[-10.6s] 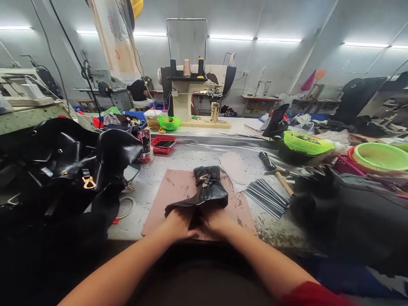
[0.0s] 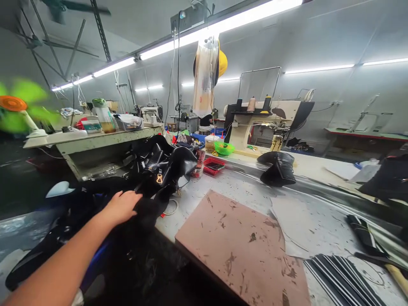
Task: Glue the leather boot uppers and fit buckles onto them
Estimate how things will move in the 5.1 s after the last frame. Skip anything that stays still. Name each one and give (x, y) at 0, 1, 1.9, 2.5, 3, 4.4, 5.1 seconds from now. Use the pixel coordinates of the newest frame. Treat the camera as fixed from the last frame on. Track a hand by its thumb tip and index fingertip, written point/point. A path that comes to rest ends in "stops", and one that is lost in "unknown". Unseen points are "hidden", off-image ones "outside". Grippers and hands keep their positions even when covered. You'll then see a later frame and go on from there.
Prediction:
black leather boot upper with gold buckle: (139, 218) (189, 182) (228, 221) (240, 232) (236, 227) (236, 241) (233, 240)
left hand: (138, 205)/(140, 198) (171, 176)/(160, 170) (212, 186)/(207, 186) (225, 217)/(219, 217) (216, 213)/(210, 211) (229, 220)/(228, 226) (243, 237)/(240, 230)

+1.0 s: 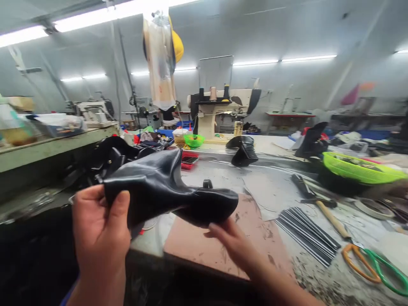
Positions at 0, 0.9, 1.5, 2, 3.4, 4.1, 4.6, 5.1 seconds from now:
black leather boot upper with gold buckle: (167, 192) (218, 219) (226, 223) (224, 220) (230, 237) (227, 238) (236, 245) (240, 245)
left hand: (142, 193)/(123, 189) (193, 188)/(187, 189) (211, 213)/(204, 216) (201, 213)/(194, 213) (219, 219)/(218, 224) (236, 231)/(230, 224) (243, 229)/(233, 226) (246, 230)/(247, 235)
right hand: (211, 228)/(205, 215) (251, 227)/(251, 208) unknown

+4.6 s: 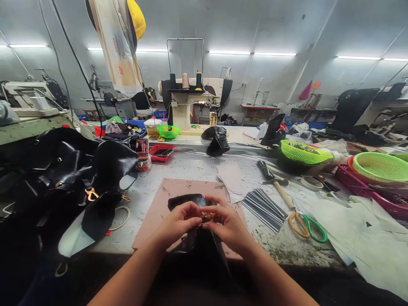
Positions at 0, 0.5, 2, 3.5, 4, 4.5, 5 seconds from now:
black leather boot upper with gold buckle: (199, 236) (202, 235) (187, 235) (194, 236) stops
left hand: (205, 219)/(198, 218) (210, 220)/(212, 224) (183, 220)/(188, 212) (188, 232)/(190, 228) (192, 230)/(191, 224) (193, 229)/(191, 224) (196, 231)/(194, 223)
right hand: (205, 225)/(199, 213) (206, 214)/(207, 214) (210, 254)/(215, 261) (209, 227)/(198, 222) (201, 229)/(202, 238) (211, 232)/(204, 225) (199, 231)/(199, 232)

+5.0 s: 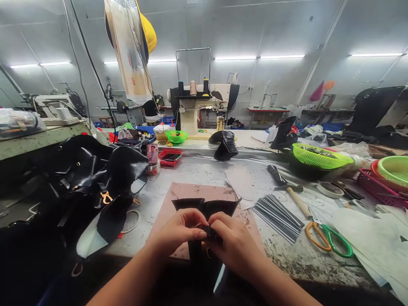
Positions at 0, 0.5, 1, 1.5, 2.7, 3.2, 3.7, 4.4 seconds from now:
left hand: (208, 236)/(205, 228) (213, 244)/(210, 236) (211, 244)/(215, 239) (208, 238)/(210, 234) (212, 235)/(213, 221) (210, 243)/(213, 237) (211, 240)/(212, 230) (211, 238)/(214, 231)
right hand: (211, 237)/(210, 237) (215, 224)/(211, 231) (228, 228)/(228, 235) (216, 220)/(213, 225) (216, 236)/(211, 229) (215, 246)/(213, 231) (217, 240)/(217, 233) (221, 234)/(216, 234)

